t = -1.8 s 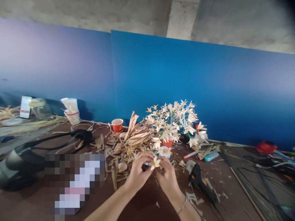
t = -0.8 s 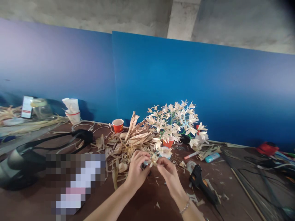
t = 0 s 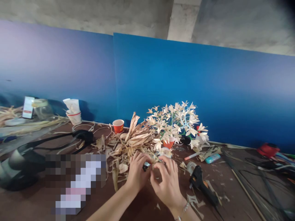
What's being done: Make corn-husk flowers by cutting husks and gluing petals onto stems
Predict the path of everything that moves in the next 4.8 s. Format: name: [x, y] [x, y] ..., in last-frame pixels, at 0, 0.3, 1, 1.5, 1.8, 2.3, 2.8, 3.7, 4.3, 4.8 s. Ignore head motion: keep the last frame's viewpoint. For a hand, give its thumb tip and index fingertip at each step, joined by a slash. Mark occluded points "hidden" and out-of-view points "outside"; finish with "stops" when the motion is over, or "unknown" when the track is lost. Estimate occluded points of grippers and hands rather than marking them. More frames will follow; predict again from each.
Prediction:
small corn-husk flower: [154, 160] [155, 160] [154, 160] [155, 158] [156, 159] [154, 160] [155, 160] [156, 161] [139, 146] [133, 146]
left hand: [151, 164]/[151, 166] [152, 165]/[152, 166] [152, 168]/[155, 168] [150, 162]/[152, 163] [152, 161]/[152, 163] [152, 163]/[151, 163] [153, 164]/[152, 165] [151, 164]/[152, 167] [143, 152]/[141, 151] [137, 149]/[136, 149]
right hand: [155, 172]/[155, 169] [159, 169]/[156, 168] [161, 167]/[160, 167] [165, 164]/[163, 160] [162, 162]/[162, 168] [159, 166]/[159, 167] [156, 169]/[154, 167] [164, 167]/[163, 166] [147, 174]/[145, 169] [151, 173]/[146, 167]

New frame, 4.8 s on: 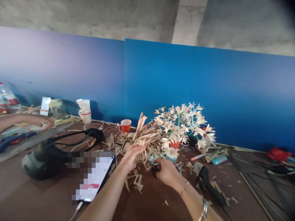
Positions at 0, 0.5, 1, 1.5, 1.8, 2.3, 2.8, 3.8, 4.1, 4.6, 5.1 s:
small corn-husk flower: [142, 144] [147, 149] [152, 153] [153, 154] [153, 154] [153, 154] [153, 155] [159, 161] [160, 162] [162, 165] [162, 166]
black-handled scissors: [154, 168] [172, 172] [162, 172] [162, 172] [162, 172] [161, 171] [161, 171] [160, 177] [159, 180] stops
left hand: [146, 147]/[145, 148] [148, 153]/[147, 153] [154, 160]/[154, 154] [154, 161]/[154, 156] [155, 161]/[154, 156] [155, 161]/[154, 156] [156, 161]/[154, 156] [158, 162]/[157, 163] [158, 163]/[158, 164] [161, 167]/[161, 166] [163, 166]/[163, 168]
right hand: [158, 171]/[154, 165] [171, 182]/[168, 172] [161, 180]/[158, 171] [159, 181]/[158, 170] [159, 181]/[157, 170] [158, 180]/[157, 170] [158, 180]/[157, 170] [160, 181]/[159, 171] [163, 181]/[158, 172] [166, 165]/[166, 170] [166, 165]/[167, 172]

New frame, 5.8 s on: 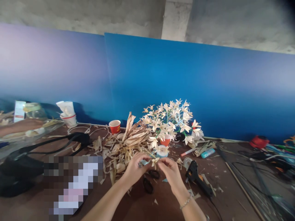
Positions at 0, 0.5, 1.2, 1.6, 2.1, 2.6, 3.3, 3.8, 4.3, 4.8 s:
small corn-husk flower: [154, 161] [162, 151] [140, 158] [158, 154] [161, 151] stops
black-handled scissors: [148, 178] [148, 178] [148, 178] [148, 178] [148, 178] [148, 178] [143, 175] [146, 177] [149, 176] [154, 178]
left hand: [150, 163]/[151, 161] [135, 148]/[136, 149] [109, 140]/[110, 136] [115, 142]/[116, 138] [116, 143]/[117, 139] [109, 139]/[109, 137] [106, 134]/[108, 132] [116, 135]/[118, 135] [121, 138]/[122, 139] [128, 134]/[127, 130]
right hand: [159, 161]/[158, 166] [167, 152]/[164, 153] [140, 165]/[137, 168] [158, 161]/[156, 162] [165, 153]/[164, 155] [170, 153]/[167, 145] [147, 177]/[143, 176] [151, 176]/[147, 176] [156, 181]/[149, 174] [157, 184]/[152, 174]

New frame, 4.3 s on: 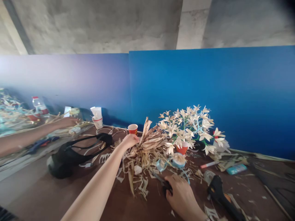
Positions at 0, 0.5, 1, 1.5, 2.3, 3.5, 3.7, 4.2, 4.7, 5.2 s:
black-handled scissors: [165, 184] [170, 187] [180, 196] [186, 196] [169, 184] [144, 163] [143, 163] [140, 163] [143, 168] [160, 175]
bunch of dried corn husks: [146, 131] [146, 129] [139, 128] [133, 127] [133, 134] [130, 137] [130, 137] [129, 137] [128, 133] [129, 138]
left hand: [138, 142]/[139, 142] [145, 139]/[143, 134] unknown
right hand: [172, 190]/[165, 181] [174, 194]/[169, 183] [180, 200]/[175, 193] [185, 199]/[180, 195] [165, 186]/[163, 178] [138, 160]/[139, 167] [135, 162]/[140, 169] [139, 164]/[138, 170] [143, 170]/[142, 175] [158, 175]/[158, 179]

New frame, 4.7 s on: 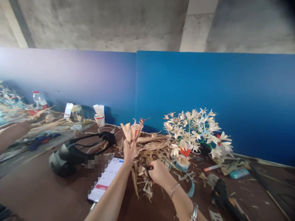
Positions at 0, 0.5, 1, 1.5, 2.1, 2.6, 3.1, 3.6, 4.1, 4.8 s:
black-handled scissors: [147, 169] [165, 177] [177, 169] [184, 176] [179, 181] [181, 177] [183, 178] [177, 187] stops
bunch of dried corn husks: [132, 133] [133, 138] [132, 142] stops
single pale corn husk: hidden hidden [157, 141] [166, 159] [167, 163] [167, 161] [165, 162] [153, 152] [157, 155] [157, 155]
left hand: [135, 140]/[134, 138] [142, 146]/[145, 148] [163, 151]/[159, 150] [175, 174]/[173, 171] [176, 173]/[176, 174] [175, 175]/[174, 170] [176, 172]/[176, 176] [161, 156]/[159, 161] [168, 161]/[164, 167] [166, 161]/[164, 165]
right hand: [147, 171]/[146, 176] [163, 177]/[163, 181] [168, 169]/[170, 162] [175, 177]/[177, 171] [183, 188]/[173, 172] [175, 179]/[176, 170] [175, 179]/[178, 171] [170, 185]/[171, 183] [168, 189]/[167, 187] [168, 189]/[168, 187]

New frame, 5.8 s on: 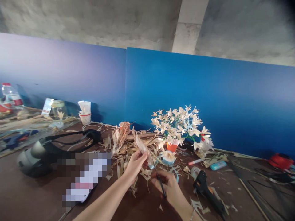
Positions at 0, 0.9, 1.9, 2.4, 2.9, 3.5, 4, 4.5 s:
black-handled scissors: [159, 179] [160, 181] [160, 184] [160, 186] [159, 184] [156, 179] [157, 179] [158, 185]
right hand: [151, 181]/[152, 180] [151, 180]/[152, 181] [151, 183]/[151, 184] [151, 185]/[151, 186] [150, 184]/[151, 186] [151, 183]/[151, 185] [151, 184]/[152, 186] [152, 188]/[151, 188]

